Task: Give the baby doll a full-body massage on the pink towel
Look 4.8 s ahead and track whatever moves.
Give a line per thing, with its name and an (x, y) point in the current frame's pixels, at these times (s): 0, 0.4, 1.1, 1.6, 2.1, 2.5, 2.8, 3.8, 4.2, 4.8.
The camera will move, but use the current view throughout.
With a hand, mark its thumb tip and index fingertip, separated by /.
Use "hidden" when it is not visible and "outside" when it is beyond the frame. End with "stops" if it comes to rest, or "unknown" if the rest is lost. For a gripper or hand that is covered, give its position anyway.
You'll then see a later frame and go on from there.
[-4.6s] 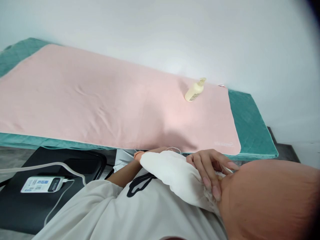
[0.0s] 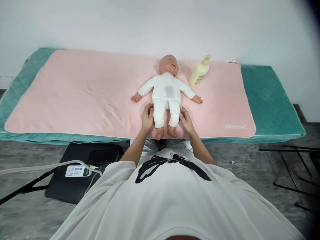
left hand: (152, 108)/(152, 103) (150, 115)/(151, 110) (151, 115)/(153, 110) stops

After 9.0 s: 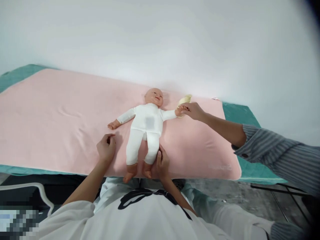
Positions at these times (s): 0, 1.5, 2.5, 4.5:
left hand: (112, 138)/(114, 135) (117, 141)/(122, 137) (116, 140)/(121, 136) (91, 118)/(94, 114)
right hand: (179, 111)/(179, 110) (160, 153)/(161, 146) (161, 153)/(162, 145) unknown

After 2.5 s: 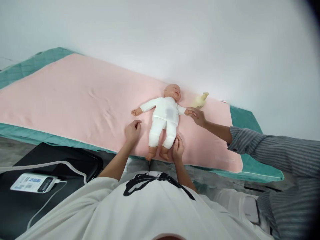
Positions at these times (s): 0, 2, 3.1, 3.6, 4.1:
left hand: (138, 125)/(141, 123) (116, 103)/(119, 100) (120, 103)/(122, 101) stops

